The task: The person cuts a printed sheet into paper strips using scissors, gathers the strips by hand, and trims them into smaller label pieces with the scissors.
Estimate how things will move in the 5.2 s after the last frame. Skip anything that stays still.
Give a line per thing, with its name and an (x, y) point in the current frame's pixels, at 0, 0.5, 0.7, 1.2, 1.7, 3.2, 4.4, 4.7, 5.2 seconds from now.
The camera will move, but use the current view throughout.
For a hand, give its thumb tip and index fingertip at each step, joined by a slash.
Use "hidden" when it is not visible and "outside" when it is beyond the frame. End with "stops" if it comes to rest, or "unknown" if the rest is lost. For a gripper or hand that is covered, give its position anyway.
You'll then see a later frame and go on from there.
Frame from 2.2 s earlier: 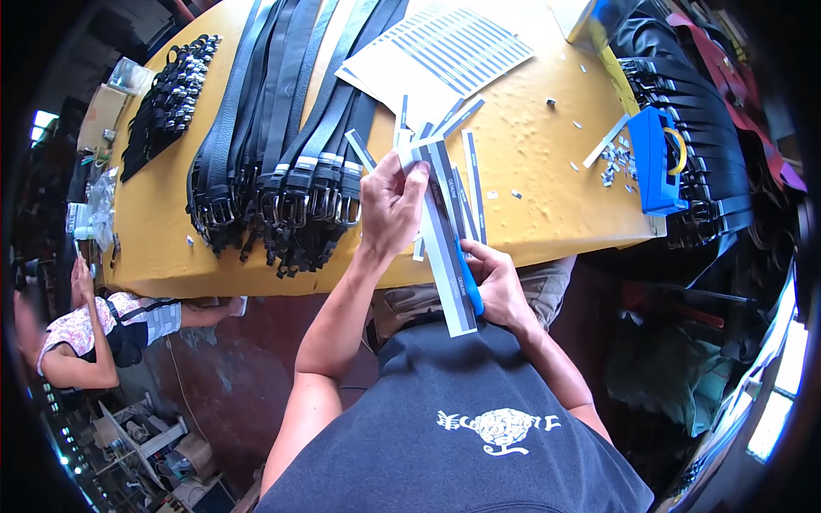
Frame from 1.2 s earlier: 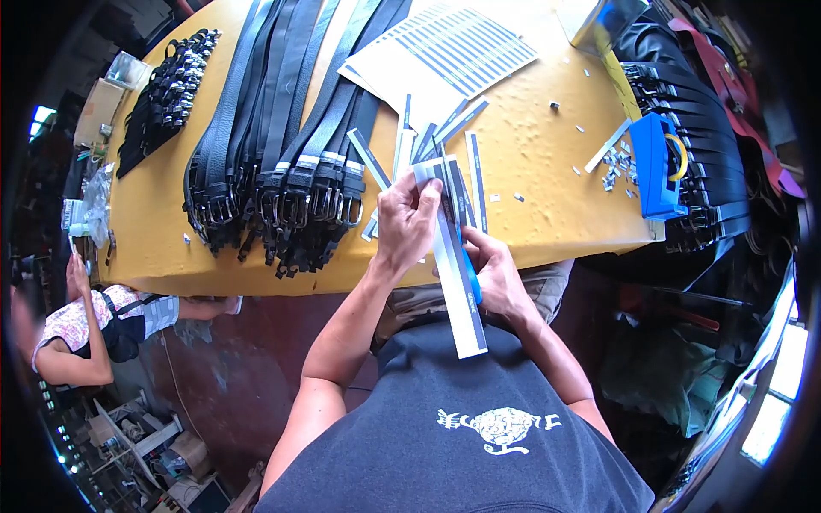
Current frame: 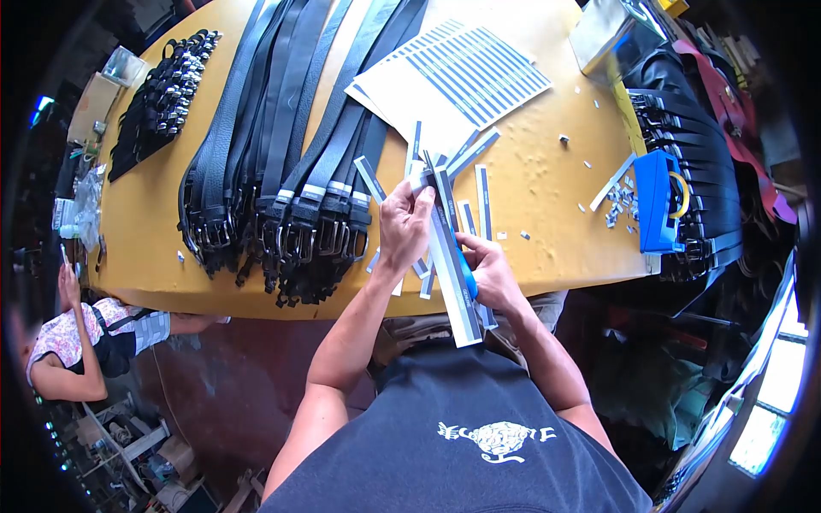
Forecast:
blue-handled scissors: (453, 233) (492, 176) (494, 212) (555, 221) (597, 170) (473, 289) (477, 288) stops
grey printed paper strip: (449, 256) (416, 230) (420, 244) (460, 245) (459, 258) (448, 178) (455, 173) (453, 172) (458, 184)
left hand: (427, 187)/(435, 190) (384, 173)/(394, 175) (389, 178)/(400, 184) (394, 231)/(394, 211) (401, 295)/(403, 291) (459, 259)/(440, 181) (466, 261)/(443, 180) (465, 261)/(440, 180) (464, 258)/(437, 175)
right hand: (439, 272)/(440, 239) (466, 206)/(471, 184) (473, 245)/(477, 213) (522, 257)/(534, 220) (570, 206)/(577, 174) (452, 342)/(455, 281) (455, 342)/(458, 284) (455, 338)/(459, 285) (458, 334)/(461, 285)

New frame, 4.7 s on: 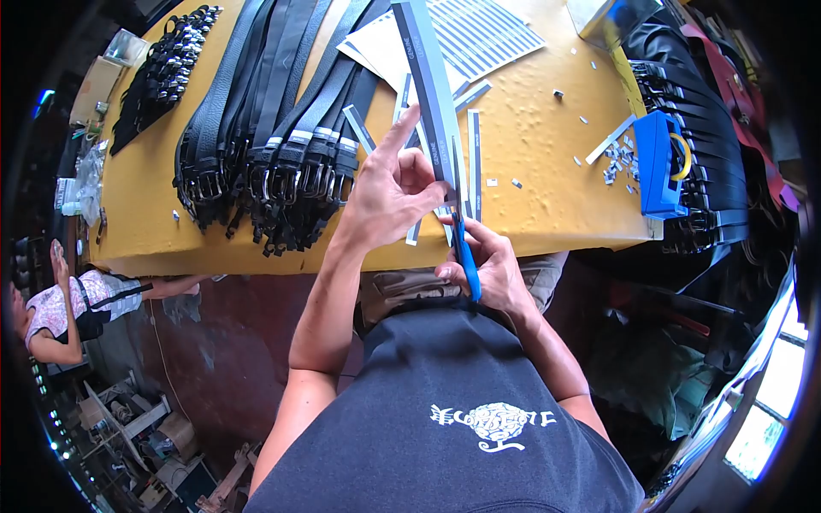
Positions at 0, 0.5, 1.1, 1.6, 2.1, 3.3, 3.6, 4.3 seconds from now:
grey printed paper strip: (430, 97) (435, 109) (439, 109) (436, 112) (434, 114) (446, 138) (443, 135) (445, 145)
left hand: (443, 187)/(418, 108) (441, 183)/(414, 103) (450, 185)/(426, 111) (448, 186)/(423, 112) (448, 187)/(422, 113) (448, 187)/(427, 116) (450, 188)/(424, 117) (443, 164)/(437, 141)
right hand: (435, 274)/(441, 221) (438, 270)/(444, 223) (440, 279)/(446, 224) (443, 277)/(448, 227) (444, 274)/(448, 230) (446, 269)/(448, 241) (446, 265)/(449, 237) (444, 271)/(466, 227)

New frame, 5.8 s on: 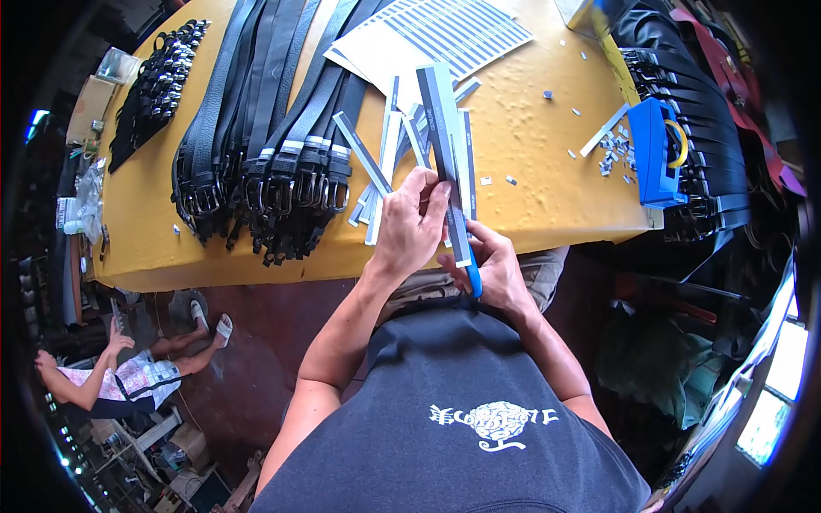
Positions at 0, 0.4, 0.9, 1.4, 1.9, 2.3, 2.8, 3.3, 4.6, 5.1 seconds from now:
grey printed paper strip: (445, 162) (445, 167) (451, 188) (451, 195) (450, 196) (445, 196) (452, 214) (452, 214) (459, 237) (457, 235)

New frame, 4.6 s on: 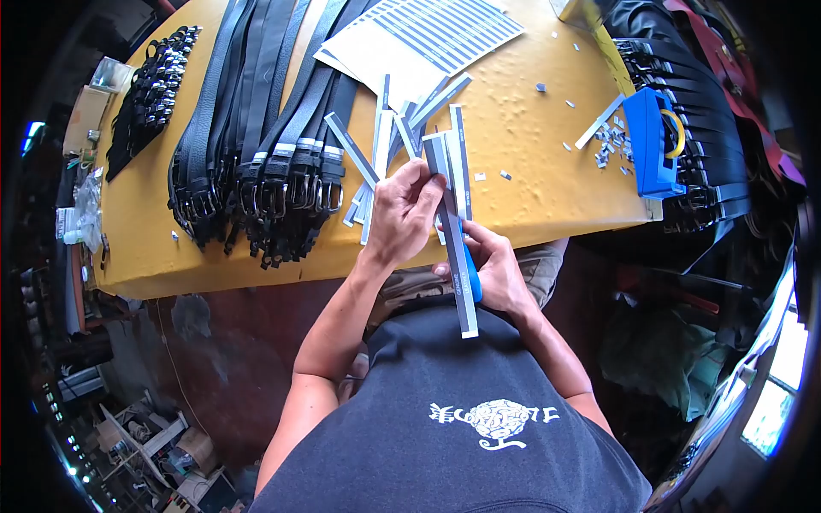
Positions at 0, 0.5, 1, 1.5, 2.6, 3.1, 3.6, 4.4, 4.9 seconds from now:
blue-handled scissors: (463, 239) (463, 238) (461, 235) (462, 236) (453, 208) (481, 113) (558, 146) (546, 132) (546, 132)
grey printed paper strip: (452, 235) (449, 233) (456, 248) (457, 256) (447, 228) (399, 182) (401, 212) (385, 243) (398, 245)
left hand: (439, 177)/(435, 195) (438, 177)/(438, 192) (434, 173)/(434, 184) (438, 180)/(440, 192) (426, 156)/(425, 172) (365, 136)/(373, 141) (397, 154)/(388, 137) (376, 189)/(372, 181) (393, 191)/(388, 181)
right hand: (436, 270)/(442, 225) (437, 269)/(442, 226) (436, 270)/(441, 225) (435, 268)/(439, 222) (427, 239)/(434, 206) (454, 141)/(464, 123) (555, 178)/(579, 154) (514, 165)/(527, 162) (452, 201)/(464, 199)

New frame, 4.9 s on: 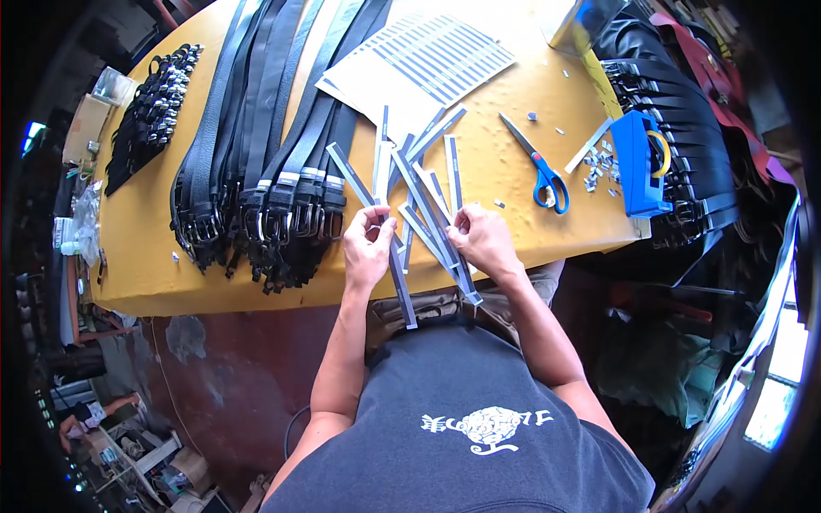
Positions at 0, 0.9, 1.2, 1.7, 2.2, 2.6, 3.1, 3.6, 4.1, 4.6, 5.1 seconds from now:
grey printed paper strip: (399, 272) (419, 236) (418, 238) hidden hidden hidden hidden hidden hidden hidden hidden
bunch of grey paper strips: (421, 199) (429, 206) (426, 204) (432, 204) (426, 227) (428, 220) (432, 220) (429, 221) (429, 197) (430, 192) (442, 183)
white paper offcut strip: (444, 208) (578, 146) stops
left hand: (393, 220)/(388, 211) (400, 204)/(370, 176) (410, 223)/(382, 198) (441, 223)/(414, 191) (411, 291)/(381, 295) (429, 288)/(436, 293) (439, 300)/(450, 300) (434, 293)/(429, 288) (424, 285)/(412, 269) (445, 201)/(410, 176) (448, 206)/(427, 177)
right hand: (449, 229)/(461, 228) (517, 255)/(527, 258) (455, 280)/(454, 269) (445, 272)/(441, 271) (443, 273)/(432, 267) (447, 259)/(439, 249) (452, 284)/(450, 285) (446, 281)/(443, 279) (452, 268)/(448, 261) (463, 231)/(472, 208) (472, 221)/(475, 204)

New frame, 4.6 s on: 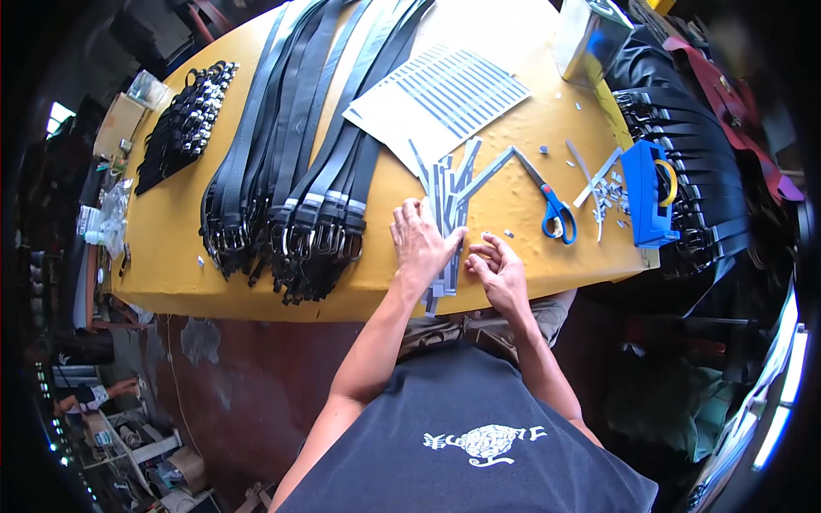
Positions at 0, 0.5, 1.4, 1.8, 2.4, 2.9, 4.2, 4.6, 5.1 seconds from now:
bunch of grey paper strips: (444, 221) (456, 212) (469, 216) (458, 208) (434, 229) (435, 223) (461, 217) (453, 220) (448, 224)
left hand: (456, 229)/(425, 204) (459, 234)/(441, 206) (463, 234)/(451, 218) (449, 217)/(445, 210) (431, 237)/(428, 226) (425, 234)/(420, 226) (465, 220)/(458, 216) (455, 211)/(453, 213) (466, 218)/(450, 216)
right hand: (472, 258)/(482, 237) (480, 249)/(485, 233) (473, 247)/(477, 230) (490, 231)/(500, 212) (495, 213)/(494, 182) (508, 197)/(507, 190) (488, 214)/(499, 185) (498, 202)/(502, 183) (514, 195)/(500, 191)

